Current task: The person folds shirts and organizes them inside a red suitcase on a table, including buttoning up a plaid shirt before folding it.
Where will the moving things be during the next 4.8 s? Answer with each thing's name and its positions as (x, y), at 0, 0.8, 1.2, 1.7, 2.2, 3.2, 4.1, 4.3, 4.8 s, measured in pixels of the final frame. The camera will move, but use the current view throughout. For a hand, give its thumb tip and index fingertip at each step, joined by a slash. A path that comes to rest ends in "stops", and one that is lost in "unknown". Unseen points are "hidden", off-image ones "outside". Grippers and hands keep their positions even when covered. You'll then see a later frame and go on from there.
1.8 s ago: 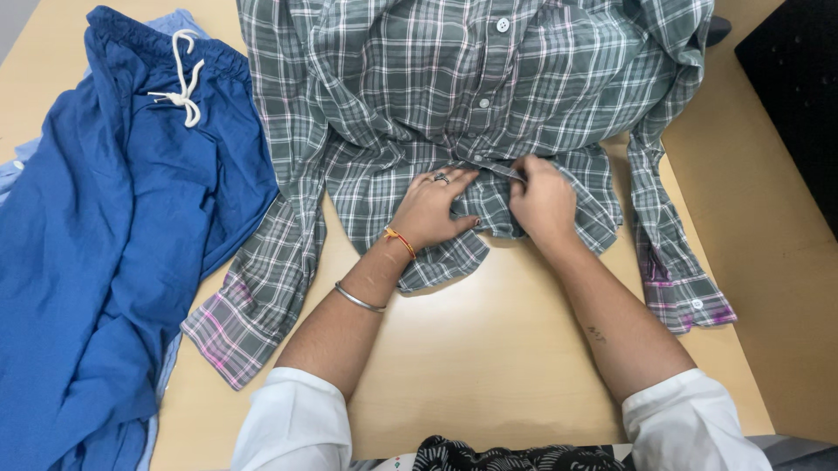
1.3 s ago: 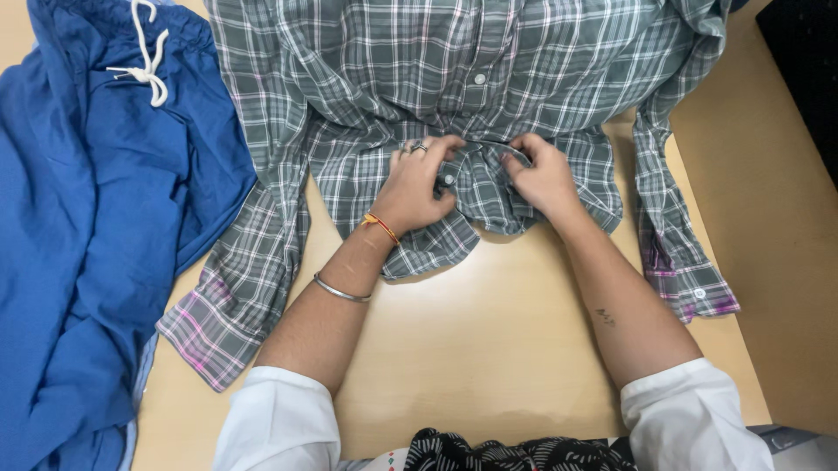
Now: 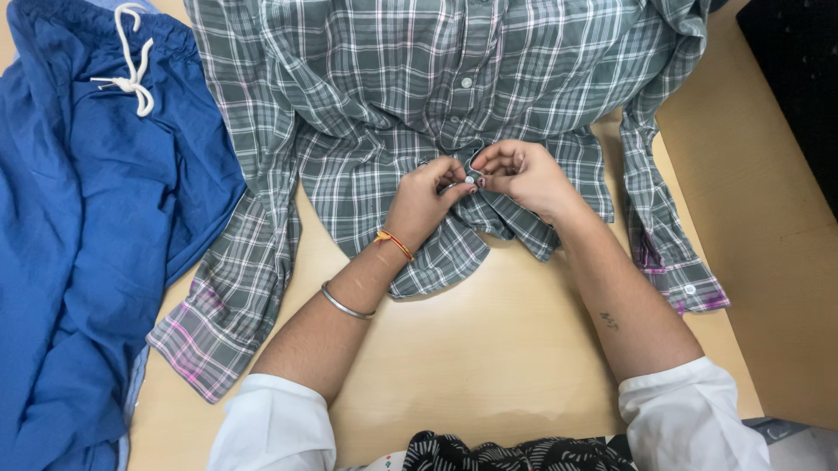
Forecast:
green plaid button-up shirt: (449, 94) (447, 95) (446, 93) (447, 92) (448, 92) (452, 82) (452, 83) (447, 82) (440, 71)
left hand: (472, 187)/(461, 174) (475, 216)/(454, 166) (472, 204)/(474, 151) (457, 174)/(452, 165) (461, 179)/(451, 175) (428, 151)/(440, 136) (487, 200)/(468, 178) (463, 186)/(452, 179) (450, 198)/(434, 166)
right hand: (483, 185)/(475, 167) (478, 211)/(468, 181) (477, 190)/(479, 159) (473, 171)/(470, 155) (475, 171)/(477, 164) (511, 151)/(521, 109) (492, 161)/(509, 145) (487, 163)/(501, 151) (483, 182)/(488, 173)

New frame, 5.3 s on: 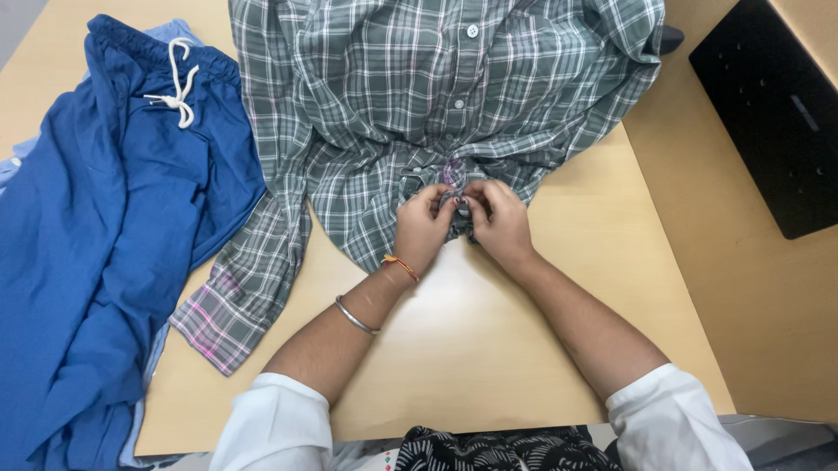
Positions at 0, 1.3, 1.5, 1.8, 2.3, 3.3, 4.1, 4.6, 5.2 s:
left hand: (454, 200)/(452, 191) (451, 202)/(447, 201) (452, 209)/(451, 202) (458, 219)/(461, 208) (456, 215)/(457, 206) (455, 211)/(458, 209) (301, 185)/(297, 188) (383, 197)/(366, 217) (344, 128)/(376, 121)
right hand: (467, 199)/(471, 192) (465, 205)/(464, 195) (467, 206)/(467, 193) (473, 219)/(471, 206) (473, 217)/(471, 208) (478, 216)/(461, 210) (427, 250)/(420, 228) (419, 248)/(429, 239) (476, 188)/(486, 149)

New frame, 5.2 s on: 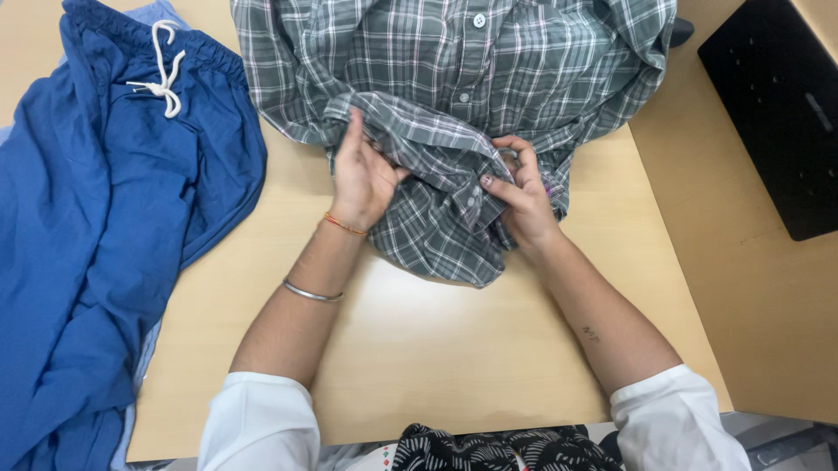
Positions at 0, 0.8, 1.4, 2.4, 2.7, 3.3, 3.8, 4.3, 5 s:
left hand: (351, 112)/(384, 106) (440, 188)/(431, 173) (459, 200)/(451, 193) (455, 197)/(448, 183) (458, 198)/(453, 190) (454, 201)/(451, 176) (455, 196)/(453, 181) (449, 189)/(451, 174) (456, 201)/(466, 188)
right hand: (487, 179)/(498, 138) (485, 176)/(490, 165) (471, 197)/(471, 188) (469, 188)/(465, 184) (472, 191)/(467, 187) (463, 205)/(471, 196) (471, 194)/(469, 184) stops

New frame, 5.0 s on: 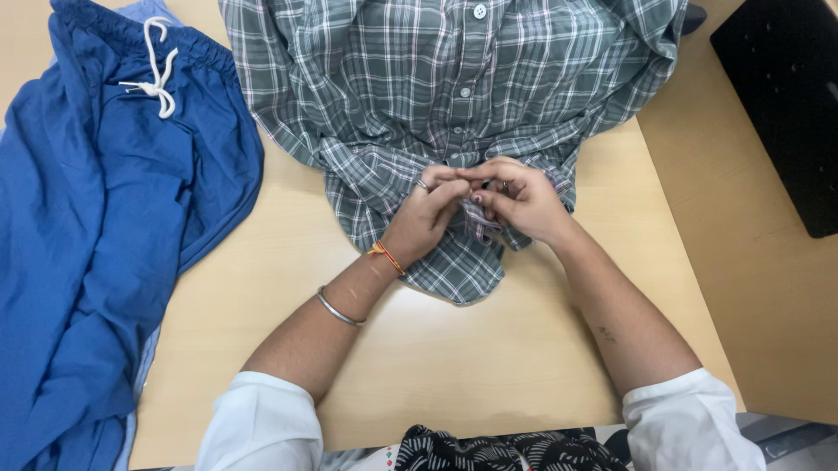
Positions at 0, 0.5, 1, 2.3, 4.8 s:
green plaid button-up shirt: (449, 103) (449, 100) (447, 100) (435, 144) (386, 227)
left hand: (458, 200)/(468, 188) (451, 212)/(461, 201) (405, 192)/(403, 190) (292, 214)/(278, 201) unknown
right hand: (478, 194)/(468, 181) (473, 197)/(470, 188) (572, 119)/(600, 94) (630, 203)/(632, 202) (551, 246)/(532, 221)

